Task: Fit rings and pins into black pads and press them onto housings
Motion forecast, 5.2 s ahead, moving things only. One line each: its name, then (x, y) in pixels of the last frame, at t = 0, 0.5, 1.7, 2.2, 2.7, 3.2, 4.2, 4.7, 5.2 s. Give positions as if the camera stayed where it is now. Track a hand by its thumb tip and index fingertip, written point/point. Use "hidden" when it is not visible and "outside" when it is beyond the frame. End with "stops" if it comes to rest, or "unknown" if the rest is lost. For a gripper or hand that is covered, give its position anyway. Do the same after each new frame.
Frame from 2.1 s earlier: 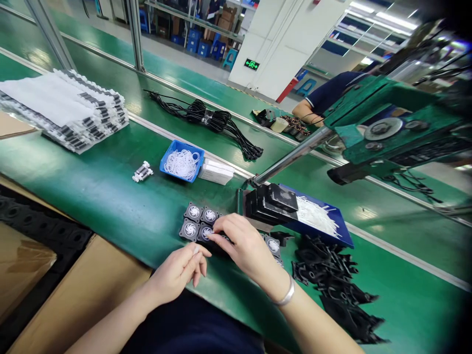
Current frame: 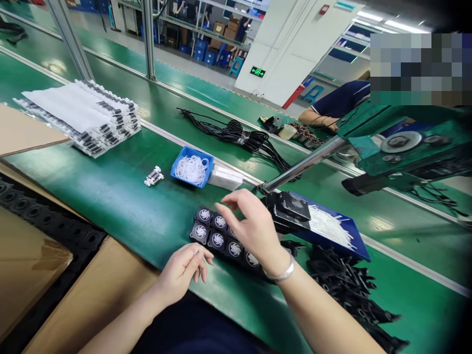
left hand: (202, 251)/(211, 261) (203, 259)/(212, 271) (204, 259)/(214, 267) (204, 260)/(214, 267) (205, 260)/(215, 268) (205, 260)/(214, 269) (229, 291)/(226, 311) unknown
right hand: (218, 207)/(221, 208) (206, 248)/(212, 256) (207, 212)/(206, 213) (207, 214)/(205, 213) (208, 211)/(205, 211) (205, 213)/(208, 210) (221, 297)/(221, 298) (338, 201)/(340, 214) (353, 211)/(346, 215)

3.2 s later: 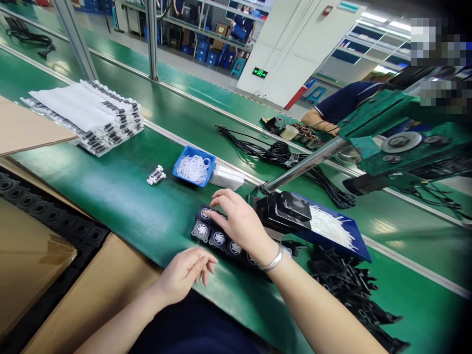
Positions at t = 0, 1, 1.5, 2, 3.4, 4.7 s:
black plastic cover with spout: (296, 248) (296, 248) (296, 248) (296, 248) (297, 243) (300, 257)
left hand: (206, 257)/(216, 266) (231, 288)/(228, 307) unknown
right hand: (207, 211)/(210, 208) (223, 293)/(222, 293) (339, 201)/(342, 214) (355, 211)/(348, 215) (304, 249)/(308, 233) (310, 267)/(315, 256)

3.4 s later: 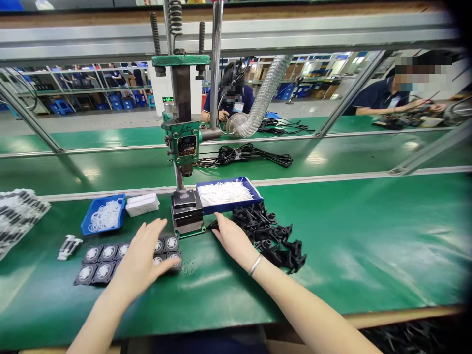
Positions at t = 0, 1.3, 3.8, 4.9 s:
square black housing with white impeller: (175, 263) (175, 263) (175, 263) (196, 288)
black plastic cover with spout: (214, 226) (212, 238) (205, 251) (210, 252)
left hand: (175, 254)/(167, 219) (186, 218)/(181, 198) (183, 173)/(178, 175) (201, 298)/(194, 278)
right hand: (217, 229)/(213, 215) (217, 242)/(214, 232) (209, 255)/(202, 251) (207, 255)/(205, 252)

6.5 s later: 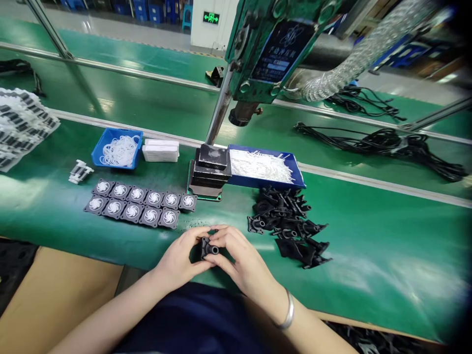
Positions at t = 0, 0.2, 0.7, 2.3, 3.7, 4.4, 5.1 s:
square black housing with white impeller: (204, 250) (203, 247) (208, 236) (204, 147) (445, 239) stops
square black housing with white impeller: (188, 203) (188, 203) (188, 203) (188, 203) (202, 208) (214, 246) (214, 248)
black plastic cover with spout: (210, 250) (210, 244) (208, 225) (205, 141) (457, 236) stops
black plastic cover with spout: hidden hidden hidden hidden hidden (249, 245) (238, 232)
left hand: (212, 261)/(210, 231) (212, 261)/(210, 231) (214, 248)/(216, 227) (229, 147)/(223, 134) (206, 215)/(206, 202) (214, 252)/(211, 226) (216, 260)/(212, 225)
right hand: (208, 257)/(210, 250) (209, 258)/(211, 250) (224, 250)/(226, 227) unknown

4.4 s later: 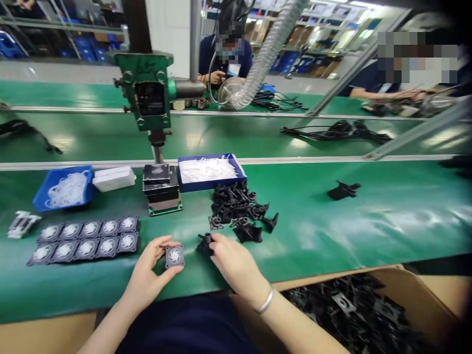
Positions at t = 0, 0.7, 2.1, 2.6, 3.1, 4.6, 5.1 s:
square black housing with white impeller: (174, 257) (168, 256) (119, 205) (133, 164) (133, 165) (368, 172) (381, 166)
black plastic cover with spout: (206, 245) (171, 230) (89, 199) (127, 156) (129, 156) (372, 167) (384, 162)
left hand: (177, 263)/(171, 238) (181, 270)/(172, 237) (158, 211)/(153, 192) (163, 170)/(156, 157) (162, 167)/(154, 157) unknown
right hand: (215, 250)/(210, 249) (191, 241)/(192, 238) (196, 132)/(200, 109) unknown

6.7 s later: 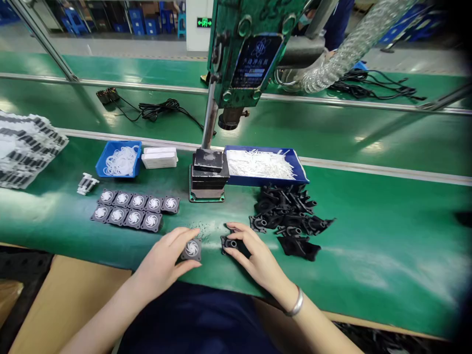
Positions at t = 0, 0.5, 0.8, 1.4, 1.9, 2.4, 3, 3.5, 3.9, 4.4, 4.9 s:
square black housing with white impeller: (192, 249) (204, 257) (205, 256) (204, 254) (204, 251) (210, 254) stops
black plastic cover with spout: (231, 244) (218, 251) (219, 251) (220, 250) (229, 246) (229, 244) (222, 249) (229, 245) (223, 249) (224, 249) (229, 244)
left hand: (196, 260)/(200, 232) (202, 270)/(205, 263) (202, 268)/(205, 262) (203, 266)/(204, 261) (203, 264)/(200, 251) (209, 265)/(207, 251) (207, 261)/(207, 251) (210, 265)/(209, 245) (207, 266)/(211, 262) (207, 263)/(212, 258) (209, 265)/(208, 245)
right hand: (229, 249)/(229, 241) (215, 276)/(211, 267) (216, 273)/(208, 264) (219, 271)/(208, 263) (229, 255)/(225, 240) (231, 251)/(229, 240) (223, 271)/(210, 263) (228, 249)/(226, 241) (221, 255)/(215, 246) (219, 256)/(214, 247) (231, 250)/(227, 240)

